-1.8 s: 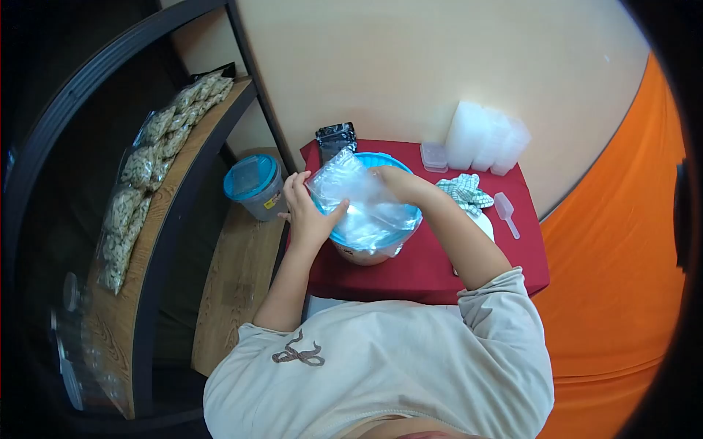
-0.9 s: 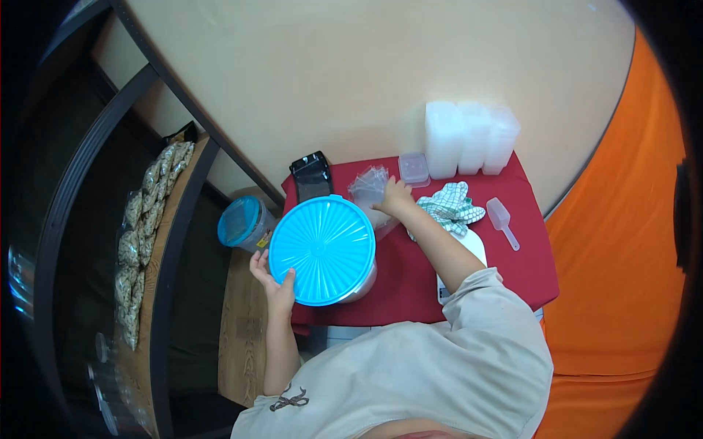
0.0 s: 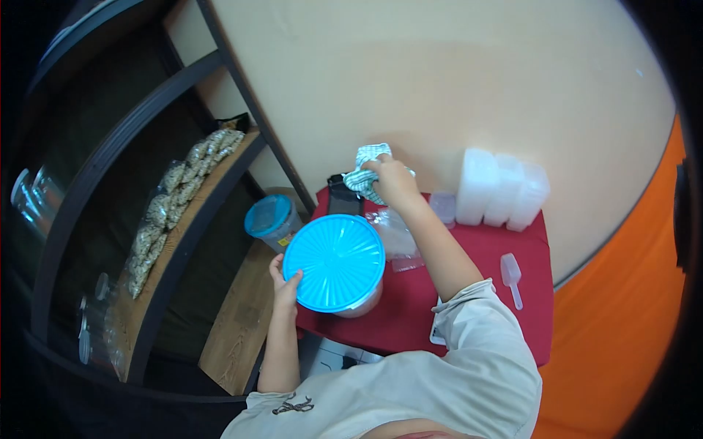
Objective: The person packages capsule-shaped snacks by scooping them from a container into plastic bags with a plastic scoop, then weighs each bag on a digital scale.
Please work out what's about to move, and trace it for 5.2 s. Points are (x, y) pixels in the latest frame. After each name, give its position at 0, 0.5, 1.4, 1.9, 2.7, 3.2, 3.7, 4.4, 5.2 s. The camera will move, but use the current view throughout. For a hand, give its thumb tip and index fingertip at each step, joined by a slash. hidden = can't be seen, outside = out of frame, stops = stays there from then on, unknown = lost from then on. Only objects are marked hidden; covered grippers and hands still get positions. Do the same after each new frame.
round blue lid: (334, 263) (334, 263) (344, 235) (440, 274) (345, 315) stops
clear tub of snacks: (351, 292) (341, 290) (334, 295) (325, 279) (316, 293) (325, 290) (324, 286) (323, 279) (324, 277)
green checkered cloth: (371, 173) (349, 191) stops
white digital scale: (439, 327) (439, 327) (439, 327) (439, 327) (439, 327) (448, 313) (415, 300) stops
left hand: (302, 270)/(280, 254) (303, 270)/(284, 252) (278, 246)/(290, 235) (279, 286)/(276, 257) (269, 303)/(266, 268) (277, 296)/(279, 265) (267, 274)/(280, 262) (305, 296)/(303, 287) (233, 273)/(231, 267)
right hand: (379, 183)/(365, 170) (339, 212)/(338, 201) (377, 203)/(387, 199) (472, 252)/(478, 246) (463, 289)/(484, 267) (458, 321)/(477, 306) (435, 310)/(446, 291) (372, 242)/(370, 233) (419, 227)/(419, 216)

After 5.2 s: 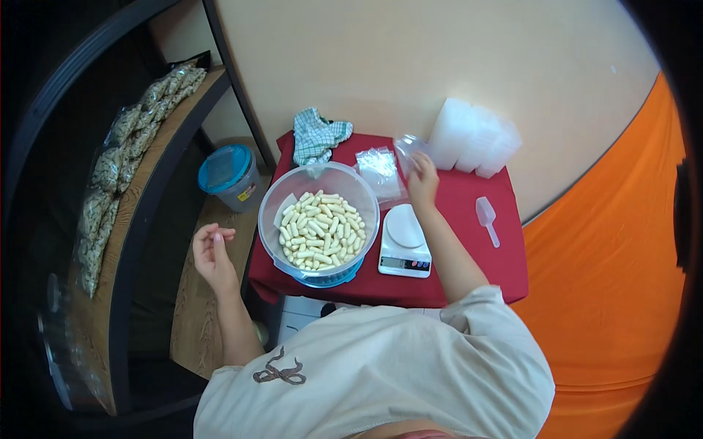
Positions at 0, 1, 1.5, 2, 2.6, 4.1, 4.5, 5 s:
translucent plastic scoop: (487, 217) (487, 217) (487, 217) (487, 217) (486, 215) (321, 228) (311, 233) (304, 213)
small clear zip bag: (412, 155) (467, 241) (474, 246) (480, 256) (433, 278) (251, 238) (253, 234) (243, 220)
left hand: (218, 232)/(214, 224) (477, 282)/(474, 211) (474, 273)/(489, 214) (475, 268)/(498, 232) (437, 298)/(437, 236) (269, 257)/(253, 203) (272, 255)/(254, 200) (260, 237)/(250, 196)
right hand: (410, 167)/(410, 156) (479, 245)/(479, 240) (488, 248)/(481, 241) (474, 266)/(481, 242) (490, 233)/(499, 227) (321, 226)/(337, 225) (307, 232)/(324, 230) (319, 211)/(327, 217)

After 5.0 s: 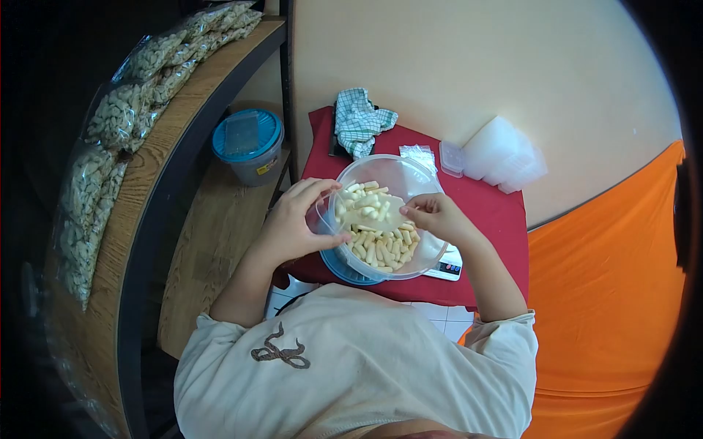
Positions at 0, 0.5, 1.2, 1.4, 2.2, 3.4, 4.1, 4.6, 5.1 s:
translucent plastic scoop: (376, 210) (419, 188) (413, 177) (391, 188) (370, 224) (392, 141) (398, 211) (364, 228) (391, 201)
small clear zip bag: (324, 214) (378, 197) (311, 148) (289, 197) (294, 199) (350, 178) (326, 214) (324, 212) (303, 205)
left hand: (348, 238)/(337, 185) (394, 222)/(403, 160) (338, 162)/(309, 116) (362, 183)/(338, 138) (361, 191)/(348, 144) (387, 172)/(389, 126) (278, 166)/(355, 156) (277, 172)/(348, 153) (253, 174)/(331, 134)
right hand: (400, 211)/(402, 218) (449, 188)/(450, 199) (438, 178)/(447, 180) (407, 196)/(409, 194) (368, 224)/(378, 228) (420, 142)/(434, 128) (405, 211)/(413, 208) (371, 231)/(385, 231) (414, 204)/(418, 209)

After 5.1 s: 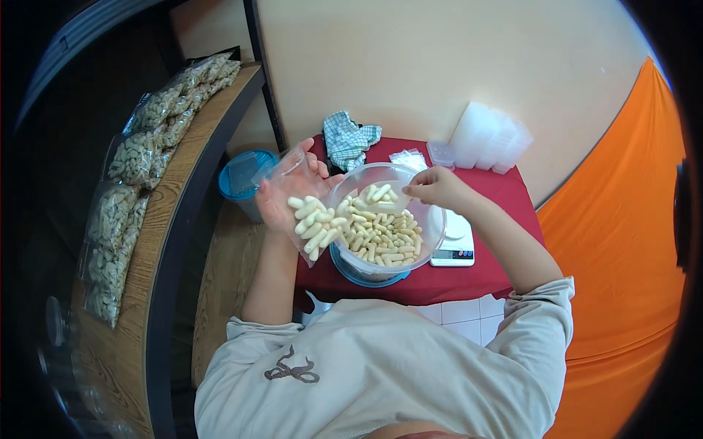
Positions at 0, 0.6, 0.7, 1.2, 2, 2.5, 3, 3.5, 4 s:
translucent plastic scoop: (384, 198) (406, 156) (410, 157) (417, 160) (395, 216) stops
small clear zip bag: (303, 209) (369, 195) (372, 194) (378, 189) (381, 195) (480, 174) (455, 211) stops
left hand: (254, 182)/(312, 142) (402, 201)/(384, 143) (405, 201)/(386, 143) (402, 201)/(391, 150) (344, 181)/(400, 139) (445, 220)/(431, 176) (401, 221)/(404, 194) (398, 219)/(400, 197) (399, 214)/(399, 195)
right hand: (403, 192)/(409, 197) (435, 144)/(445, 149) (438, 145)/(447, 141) (445, 150)/(457, 158) (423, 200)/(404, 172) (502, 163)/(496, 161) (476, 206)/(476, 205) (497, 211)/(489, 210) (499, 212)/(487, 209)

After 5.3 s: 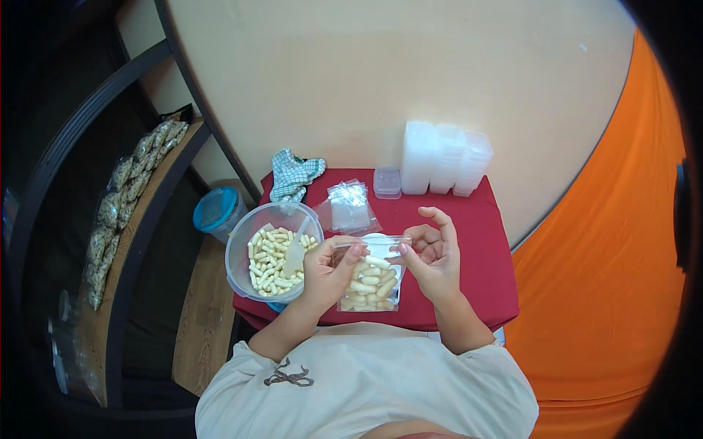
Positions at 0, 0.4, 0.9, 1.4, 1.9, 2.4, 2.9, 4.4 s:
small clear zip bag: (370, 275) (394, 282) (410, 278) (409, 273) (408, 271) (402, 275) (406, 271) (408, 282)
left hand: (357, 248)/(360, 243) (390, 253)/(394, 249) (416, 250)/(419, 248) (419, 241)/(423, 239) (408, 237)/(420, 237) (417, 243)/(420, 242) (409, 245)/(414, 247) (414, 260)/(414, 255)
right hand: (401, 248)/(418, 210) (432, 250)/(455, 212) (451, 250)/(475, 211) (444, 241)/(466, 200) (437, 242)/(461, 194) (425, 245)/(446, 195) (433, 246)/(446, 208) (428, 258)/(454, 209)

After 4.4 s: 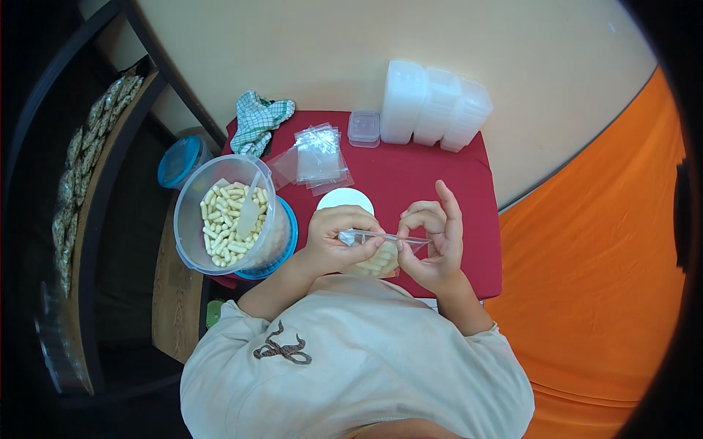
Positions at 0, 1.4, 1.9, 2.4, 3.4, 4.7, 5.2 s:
small clear zip bag: (377, 252) (384, 248) (375, 252) (384, 247) (422, 180) (299, 205) (299, 205)
small clear zip bag: hidden hidden hidden hidden hidden (145, 208) (173, 209)
left hand: (379, 240)/(379, 234) (357, 233)/(363, 231) (367, 244)/(369, 241) (362, 253)/(362, 247) (177, 231)/(157, 198) (182, 235)/(125, 161) (208, 241)/(162, 158)
right hand: (398, 239)/(438, 181) (406, 229)/(431, 179) (386, 243)/(395, 194) (407, 244)/(437, 196) (439, 191)/(446, 184) (157, 221)/(160, 206) (177, 196)/(187, 175)

